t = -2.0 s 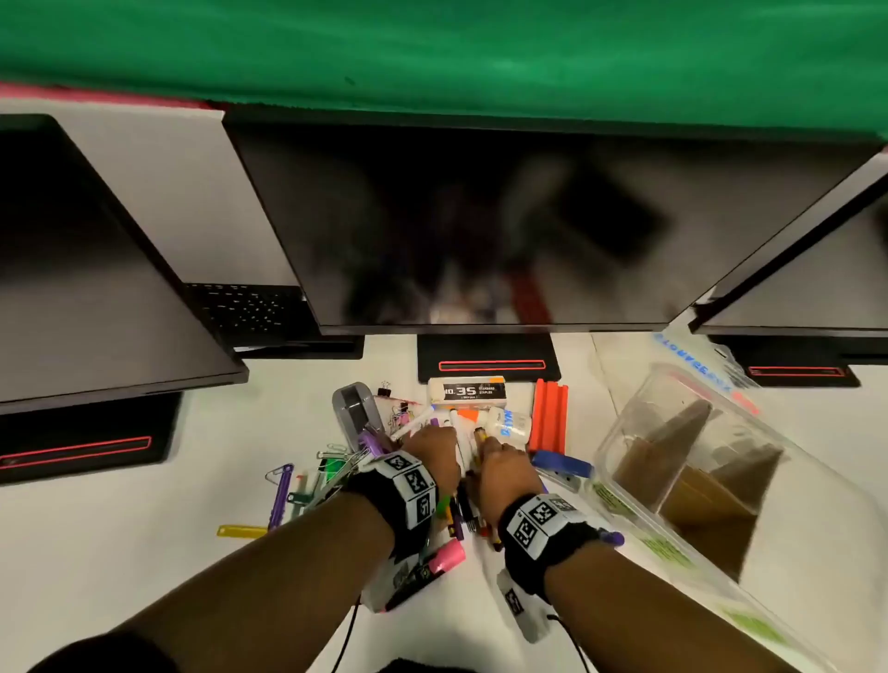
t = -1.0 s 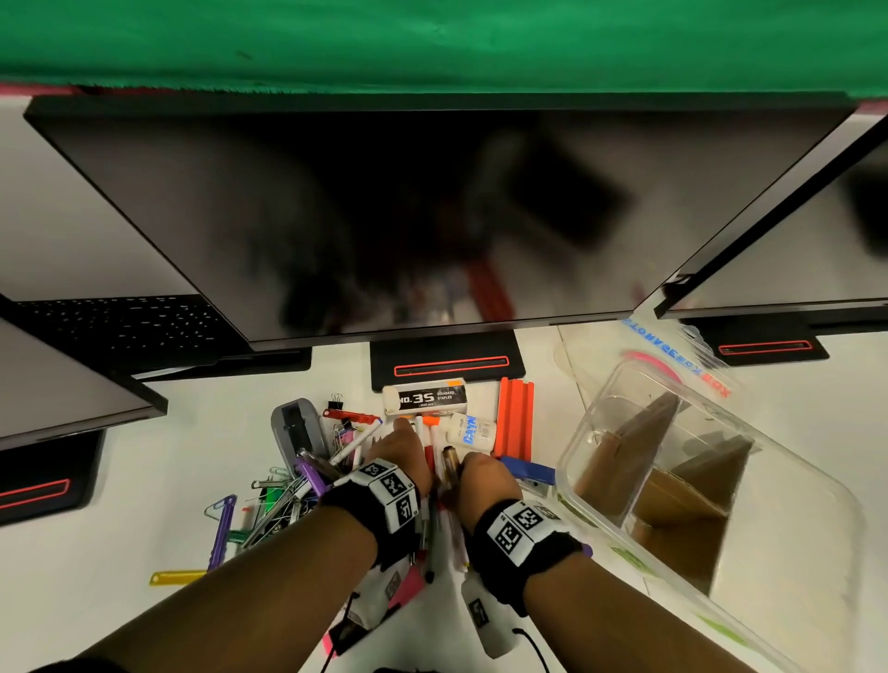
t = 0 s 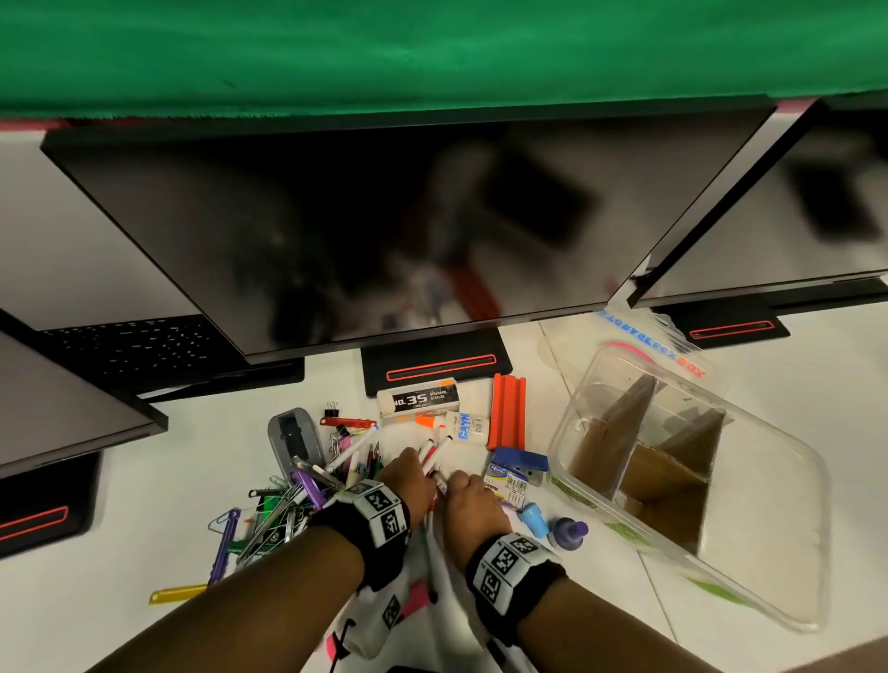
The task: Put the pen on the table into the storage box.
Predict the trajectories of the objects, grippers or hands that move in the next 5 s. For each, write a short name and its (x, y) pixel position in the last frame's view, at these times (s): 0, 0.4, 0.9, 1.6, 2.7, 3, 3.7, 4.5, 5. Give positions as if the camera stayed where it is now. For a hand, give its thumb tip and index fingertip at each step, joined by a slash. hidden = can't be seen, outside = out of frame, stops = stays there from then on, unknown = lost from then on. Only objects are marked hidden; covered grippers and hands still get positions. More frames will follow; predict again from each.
clear plastic storage box with cardboard dividers: (690, 479) (690, 479) (690, 479) (704, 465) (675, 484) (665, 479) stops
bunch of brown, white and black pens: (441, 484) (497, 475) (614, 395) (610, 455) hidden hidden hidden hidden hidden
bunch of white and red pens: (431, 454) (404, 448) (427, 455) (526, 432) (565, 449) stops
bunch of green pens: hidden hidden hidden hidden hidden hidden (360, 516) (393, 480) (421, 477)
left hand: (431, 472)/(416, 464) (415, 451)/(408, 434) (447, 456)/(444, 447) (564, 422)/(559, 416) (578, 404)/(586, 383) (473, 407)/(478, 398) (335, 484)/(342, 471) (370, 515)/(369, 496) (407, 515)/(398, 489)
right hand: (452, 487)/(459, 478) (484, 447)/(473, 433) (602, 390)/(601, 392) (634, 515)/(621, 487) (636, 550)/(611, 544) (622, 555)/(607, 525) (420, 512)/(424, 480) (442, 498)/(435, 480) (445, 497)/(456, 483)

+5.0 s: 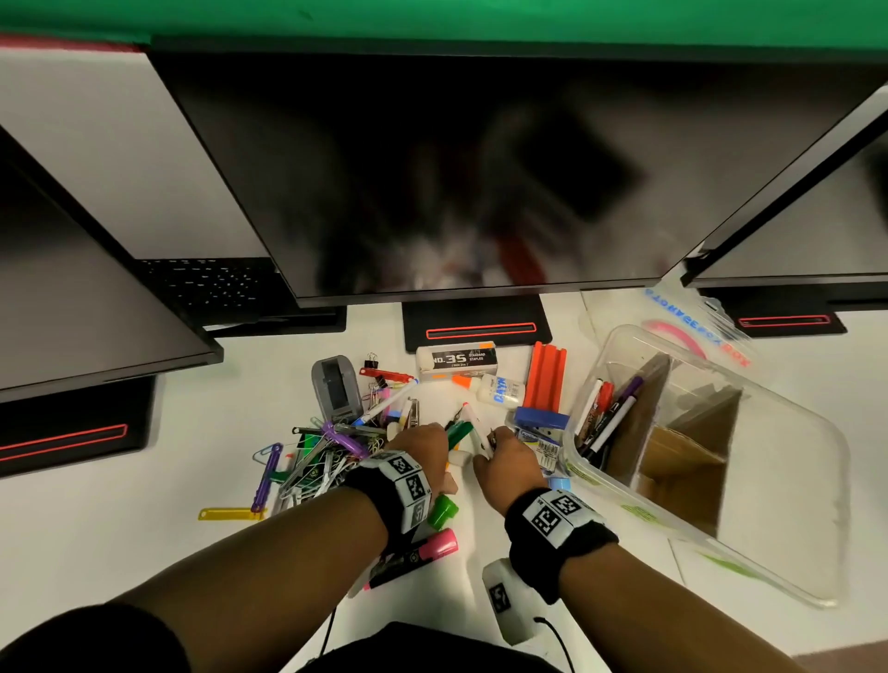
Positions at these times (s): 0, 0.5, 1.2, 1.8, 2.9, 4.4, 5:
bunch of green pens: (455, 433) (403, 416) (377, 413) (344, 409) (557, 368) (598, 409) (598, 409)
yellow pencil and thin pens: (480, 440) (437, 470) (442, 465) (416, 438) (615, 427) hidden hidden
left hand: (440, 467)/(432, 442) (398, 430)/(391, 425) (379, 431)/(373, 433) (350, 427)/(345, 438) (569, 400)/(577, 399) (355, 457)/(372, 448) (253, 485)/(286, 444)
right hand: (479, 454)/(489, 443) (435, 451)/(459, 444) (437, 435)/(453, 436) (427, 443)/(440, 440) (650, 405)/(648, 386) (499, 499)/(484, 479) (410, 471)/(380, 438)

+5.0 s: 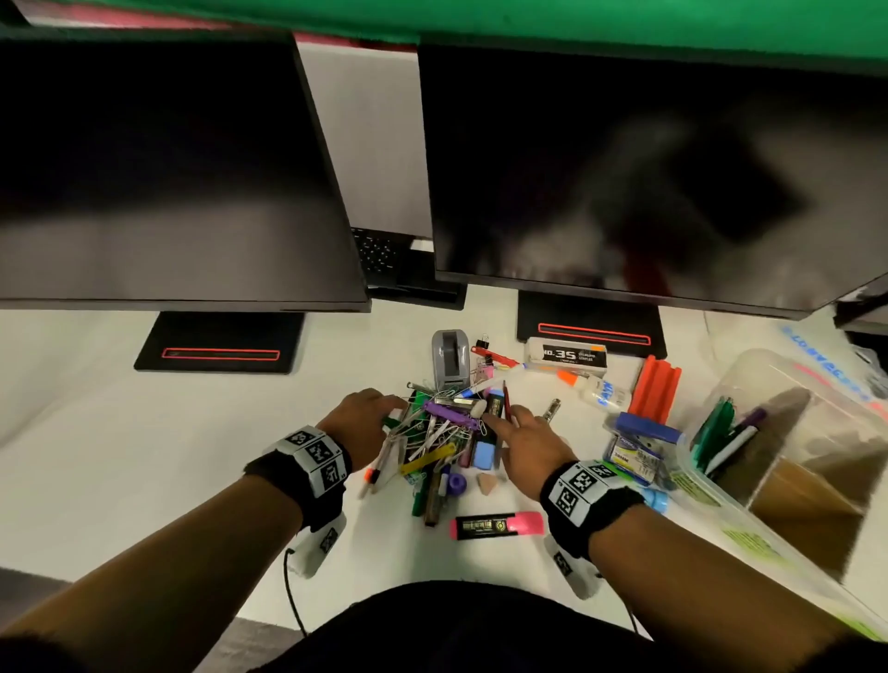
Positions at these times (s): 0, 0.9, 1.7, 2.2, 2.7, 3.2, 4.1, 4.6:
bunch of blue marker, pencils and pens: (488, 434) (522, 414) (506, 398) (492, 410) (487, 416) (519, 408) (508, 422) (513, 413)
left hand: (374, 423)/(403, 396) (390, 423)/(391, 402) (407, 435)/(400, 427) (415, 430)/(407, 422) (417, 439)/(406, 429) (380, 417)/(377, 414) (441, 415)/(423, 414) (437, 418)/(420, 419)
right hand: (509, 447)/(484, 410) (537, 434)/(531, 410) (520, 407)/(510, 400) (487, 433)/(500, 426) (506, 425)/(501, 417) (535, 428)/(536, 413) (496, 443)/(512, 439) (508, 444)/(522, 452)

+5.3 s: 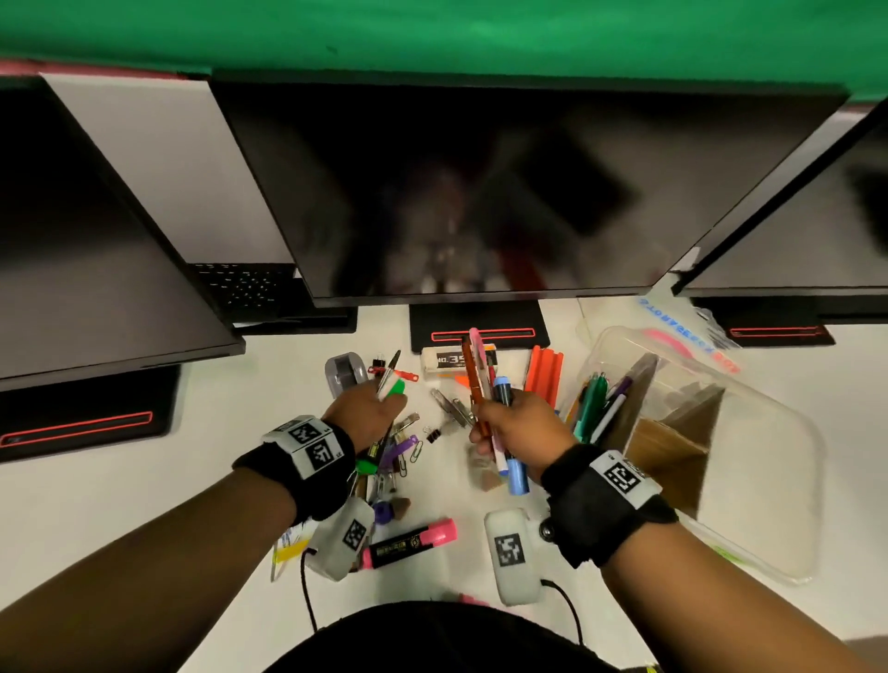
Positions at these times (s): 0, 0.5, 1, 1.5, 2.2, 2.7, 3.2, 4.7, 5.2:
clear plastic storage box with cardboard dividers: (694, 444) (694, 444) (660, 427) (658, 439) (678, 436) stops
pink and black highlighter: (408, 544) (408, 544) (408, 544) (408, 544) (408, 544) (408, 544) (408, 544) (457, 516) (449, 468)
bunch of blue marker, pencils and pens: (495, 412) (603, 418) (588, 415) stops
green highlighter bunched with a white pen: (384, 412) (448, 416) (542, 391) (602, 387) (608, 404) stops
bunch of white, brown and green pens: hidden hidden hidden hidden (356, 503) (356, 503) (356, 503) (389, 469) (320, 441)
small pink stamp: (470, 599) (470, 599) (470, 599) (470, 599) (470, 599) (463, 610) (463, 488) (465, 478) (465, 478)
left hand: (401, 394)/(391, 418) (478, 387)/(469, 393) (554, 415)/(551, 387) (617, 409)/(604, 370) (401, 422)/(417, 415) (307, 481)/(331, 473) (319, 510)/(330, 507) (370, 510)/(374, 468) (316, 462)/(308, 465)
right hand: (475, 409)/(472, 416) (585, 407)/(589, 419) (628, 428)/(620, 413) (638, 527)/(627, 514) (568, 456)/(566, 458) (459, 621)/(435, 586) (464, 498)/(455, 485) (467, 536)/(465, 515) (450, 486)/(452, 473)

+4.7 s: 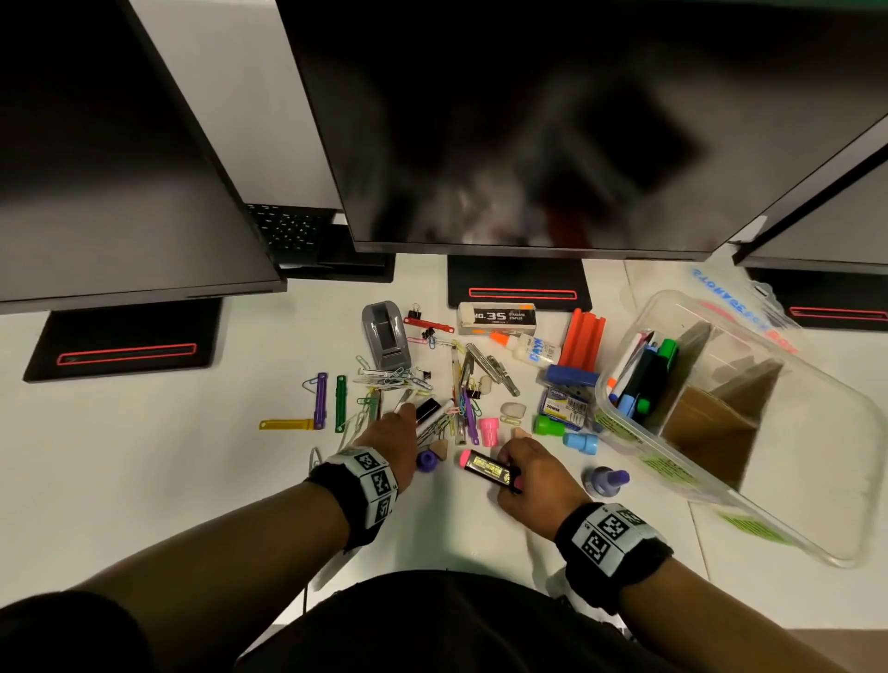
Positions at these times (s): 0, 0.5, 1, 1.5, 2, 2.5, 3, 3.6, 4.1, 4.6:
pink and black highlighter: (490, 469) (487, 422) (447, 376) (469, 379) (550, 368) (481, 374) (515, 332) (629, 368) (625, 351) (625, 351)
bunch of white, brown and green pens: (425, 418) (361, 382) (296, 400) (298, 390) (303, 379) (328, 391) (358, 378) (569, 355) (654, 348) (669, 346)
left hand: (405, 454)/(410, 415) (356, 402)/(350, 403) (291, 418)/(294, 414) (308, 391)/(310, 386) (319, 375)/(319, 372) (339, 390)/(346, 383) (374, 379)/(373, 375) (588, 352)/(593, 349) (655, 363)/(653, 355) (671, 363)/(668, 326)
right hand: (501, 487)/(500, 468) (487, 438)/(489, 426) (454, 387)/(455, 382) (466, 400)/(468, 388) (519, 378)/(513, 387) (481, 386)/(485, 387) (505, 343)/(509, 344) (654, 344)/(653, 363) (716, 487)/(708, 485) (710, 517)/(693, 483)

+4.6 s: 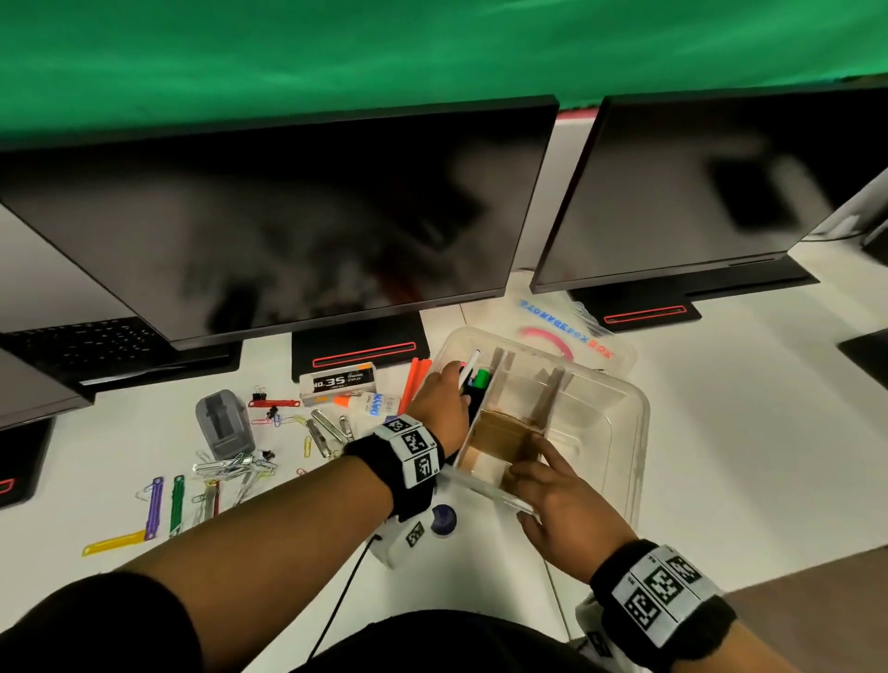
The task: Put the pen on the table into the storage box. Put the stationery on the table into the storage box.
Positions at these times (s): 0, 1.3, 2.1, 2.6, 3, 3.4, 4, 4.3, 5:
clear plastic storage box with cardboard dividers: (544, 430) (520, 407) (511, 416) (531, 419) (495, 412) (504, 416) (499, 422) stops
grey tape dispenser: (225, 423) (225, 411) (253, 374) (473, 383) (550, 375) (551, 416) (537, 435) (539, 434) (527, 435)
bunch of white, brown and green pens: (463, 377) (446, 395) stops
left hand: (465, 392)/(463, 360) (253, 431)/(208, 400) (269, 400)/(243, 350) (479, 419)/(469, 323) (451, 456)/(453, 414) (421, 453)/(433, 449) (420, 451)/(432, 453) (418, 451)/(431, 453) (390, 383)/(391, 377)
right hand: (525, 529)/(506, 500) (514, 495)/(491, 477) (501, 506)/(489, 486) (474, 388)/(473, 401) (569, 366)/(568, 378) (564, 404)/(568, 408) (548, 445)/(543, 448) (549, 439)/(552, 426) (496, 468)/(509, 426)

